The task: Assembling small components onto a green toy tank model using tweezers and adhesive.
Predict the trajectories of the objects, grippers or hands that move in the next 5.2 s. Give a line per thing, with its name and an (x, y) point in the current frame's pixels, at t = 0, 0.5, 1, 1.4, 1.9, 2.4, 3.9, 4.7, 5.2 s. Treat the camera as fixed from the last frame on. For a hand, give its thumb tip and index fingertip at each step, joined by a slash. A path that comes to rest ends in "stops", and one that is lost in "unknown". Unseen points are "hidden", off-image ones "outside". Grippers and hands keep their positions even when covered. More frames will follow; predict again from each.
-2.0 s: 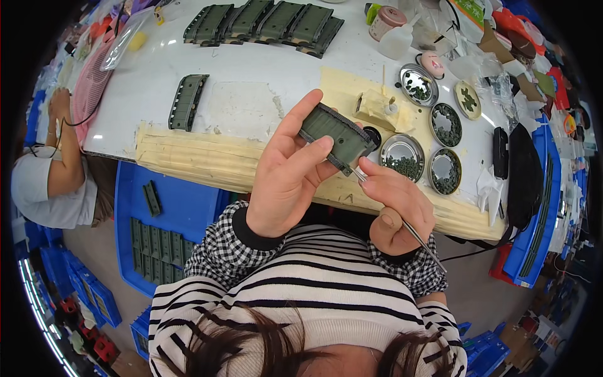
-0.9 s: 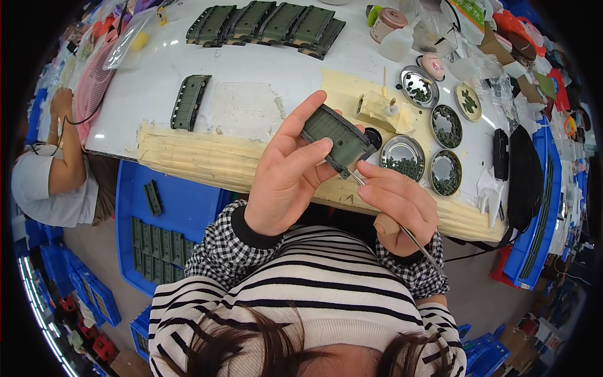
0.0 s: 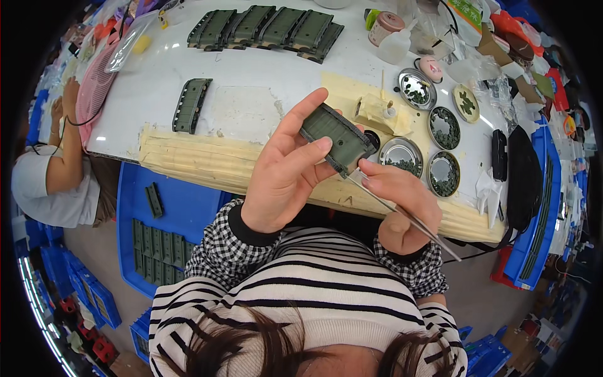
green camouflage toy tank hull: (337, 139) (318, 105) (325, 109) (334, 119) (336, 129) (332, 130) (344, 186) (348, 171) (347, 167)
metal tweezers: (403, 217) (420, 211) (418, 212) (420, 207) (398, 216) (394, 212) hidden (455, 132) (452, 187)
left hand: (326, 138)/(325, 93) (275, 88)/(312, 82) (287, 89)/(324, 93) (298, 98)/(332, 101) (295, 103)/(320, 94) (292, 105)/(316, 96) (342, 207)/(354, 170) (342, 193)/(347, 160) (350, 186)/(347, 125)
right hand: (377, 218)/(376, 180) (419, 226)/(391, 171) (409, 218)/(391, 168) (381, 186)/(388, 159) (366, 206)/(370, 169) (364, 200)/(367, 167) (468, 151)/(470, 140) (446, 128)/(452, 125) (420, 168)/(419, 158)

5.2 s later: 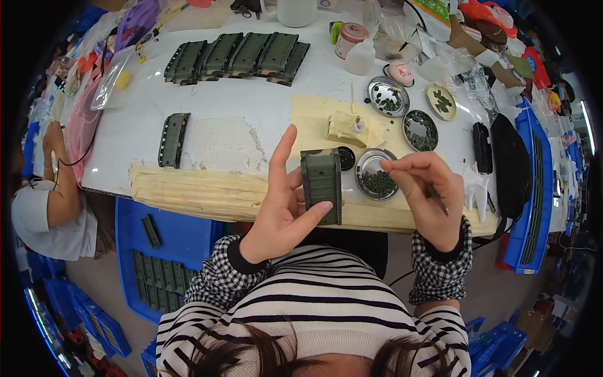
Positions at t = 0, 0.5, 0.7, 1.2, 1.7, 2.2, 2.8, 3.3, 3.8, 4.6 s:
green camouflage toy tank hull: (322, 186) (326, 189) (324, 193) (324, 193) (331, 196) (330, 196) (330, 201) (331, 209) (329, 223) (300, 225)
metal tweezers: (431, 190) (382, 219) (373, 237) (383, 212) (372, 214) (373, 222) (425, 233) (449, 228) (435, 229) (399, 238)
left hand: (327, 203)/(318, 144) (326, 193)/(330, 195) (325, 189)/(329, 198) (325, 207)/(298, 137) (330, 212)/(312, 146) (331, 211)/(318, 148) (330, 217)/(319, 151) (326, 227)/(324, 160) (330, 226)/(329, 167) (294, 215)/(342, 195)
right hand: (397, 176)/(394, 167) (340, 200)/(341, 186) (340, 204)/(339, 188) (360, 174)/(364, 164) (360, 175)/(360, 164) (359, 183)/(357, 167) (408, 217)/(391, 184) (477, 243)/(412, 194) (461, 241)/(415, 201) (372, 256)/(369, 229)

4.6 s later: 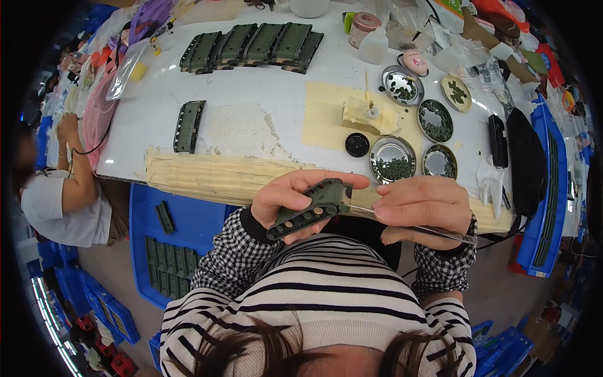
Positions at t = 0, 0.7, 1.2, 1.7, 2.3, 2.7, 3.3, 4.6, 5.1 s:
green camouflage toy tank hull: (312, 209) (310, 209) (309, 209) (308, 209) (310, 212) (329, 185) (338, 182) (331, 188) (334, 187)
metal tweezers: (411, 224) (408, 227) (408, 226) (404, 227) (404, 229) (468, 179) (444, 172) (467, 183) (389, 216)
right hand: (383, 242)/(380, 213) (378, 242)/(377, 217) (377, 241)/(376, 216) (372, 239)/(371, 218) (373, 244)/(374, 220) (456, 171)/(457, 168) (438, 173)/(444, 170) (439, 173)/(440, 167) (354, 190)/(356, 178)

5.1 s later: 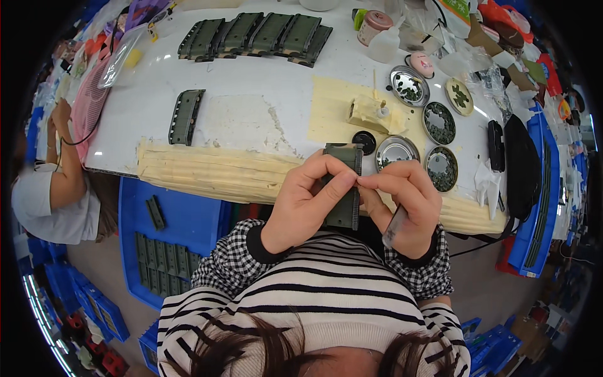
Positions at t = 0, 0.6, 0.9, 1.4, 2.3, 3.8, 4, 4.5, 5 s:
green camouflage toy tank hull: (342, 186) (332, 193) (337, 190) (339, 187) (338, 177) (333, 169) (332, 170) (327, 158) (239, 125)
metal tweezers: (398, 217) (383, 209) (377, 218) (378, 216) (444, 153) (434, 168) (432, 168) (438, 141) (436, 173)
thin glue applicator needle: hidden hidden hidden hidden (384, 128) (377, 141) (375, 142) (399, 107) hidden
left hand: (349, 179)/(354, 185) (339, 197)/(348, 150) (337, 200)/(347, 147) (336, 199)/(346, 146) (327, 142)/(359, 139) (344, 181)/(356, 138) (344, 182)/(356, 138) (330, 167)/(332, 128) (250, 134)/(227, 102)
right hand: (362, 189)/(366, 178) (355, 177)/(360, 165) (360, 186)/(359, 170) (362, 188)/(356, 167) (405, 121)/(397, 116) (391, 134)/(385, 130) (387, 135)/(383, 129) (408, 106)/(414, 103) (409, 138)/(417, 114)

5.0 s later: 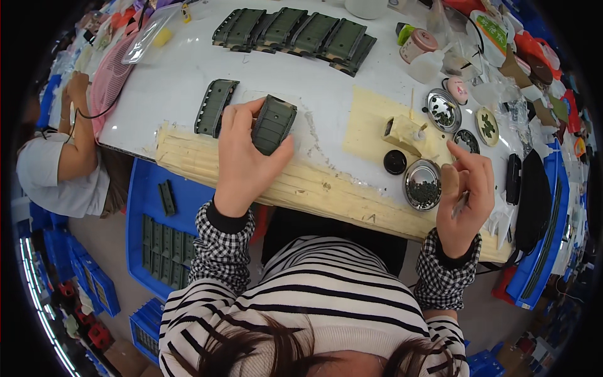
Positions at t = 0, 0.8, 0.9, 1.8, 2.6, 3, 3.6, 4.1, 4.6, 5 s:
green camouflage toy tank hull: (273, 124) hidden hidden (233, 109) stops
green camouflage toy tank hull: (345, 41) (347, 38) (345, 37) (336, 163) (384, 200) (377, 200) (377, 203) (365, 188) (343, 163) (337, 158)
metal tweezers: (461, 203) (466, 232) (483, 245) (464, 201) (453, 212) (434, 240) (416, 254) (460, 202) (436, 182) (444, 188)
left hand: (282, 135)/(262, 99) (364, 43)/(342, 35) (357, 40)/(343, 33) (338, 154)/(335, 122) (387, 188)/(388, 202) (374, 176)/(378, 201) (376, 178)/(382, 201) (369, 181)/(361, 133) (347, 158)/(354, 138) (340, 152)/(347, 130)
right hand: (440, 164)/(451, 143) (452, 198)/(455, 181) (490, 223)/(465, 189) (444, 187)/(444, 183) (424, 203)/(415, 198) (394, 240)/(402, 210) (381, 249)/(387, 215) (435, 182)/(426, 172) (411, 169)/(407, 161) (423, 172)/(416, 166)

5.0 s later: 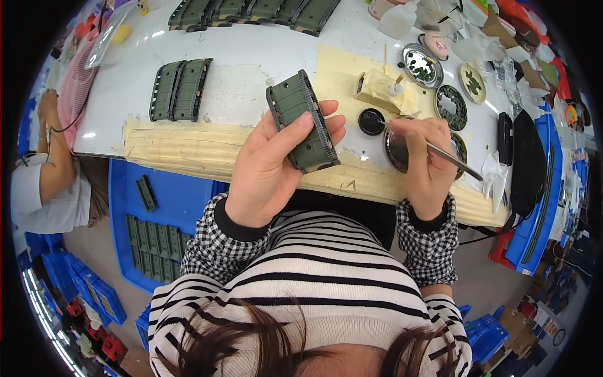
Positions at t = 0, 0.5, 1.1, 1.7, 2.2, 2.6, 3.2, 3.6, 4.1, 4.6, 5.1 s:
green camouflage toy tank hull: (303, 123) (306, 131) (320, 141) (321, 142) (319, 145) (323, 146) (328, 144) (329, 148) (327, 149) (315, 140) (330, 147)
metal tweezers: (431, 148) (449, 201) (432, 188) (429, 190) (421, 198) (422, 204) (427, 216) (429, 219) (427, 218) (474, 179) (446, 161)
left hand: (305, 115)/(313, 92) (310, 126)/(310, 98) (323, 136)/(324, 108) (324, 136)/(327, 109) (321, 138)/(326, 115) (327, 141)/(327, 116) (331, 144)/(333, 112) (330, 145)/(337, 116) (327, 146)/(334, 116) (315, 138)/(319, 103) (339, 147)/(314, 88)
right hand: (404, 131)/(396, 125) (430, 189)/(407, 172) (403, 173)/(388, 158) (397, 173)/(385, 159) (380, 181)/(378, 165) (379, 192)/(380, 170) (380, 211)/(384, 180) (386, 212)/(384, 187) (386, 209)/(383, 185) (444, 161)/(441, 150) (420, 148)/(422, 144)

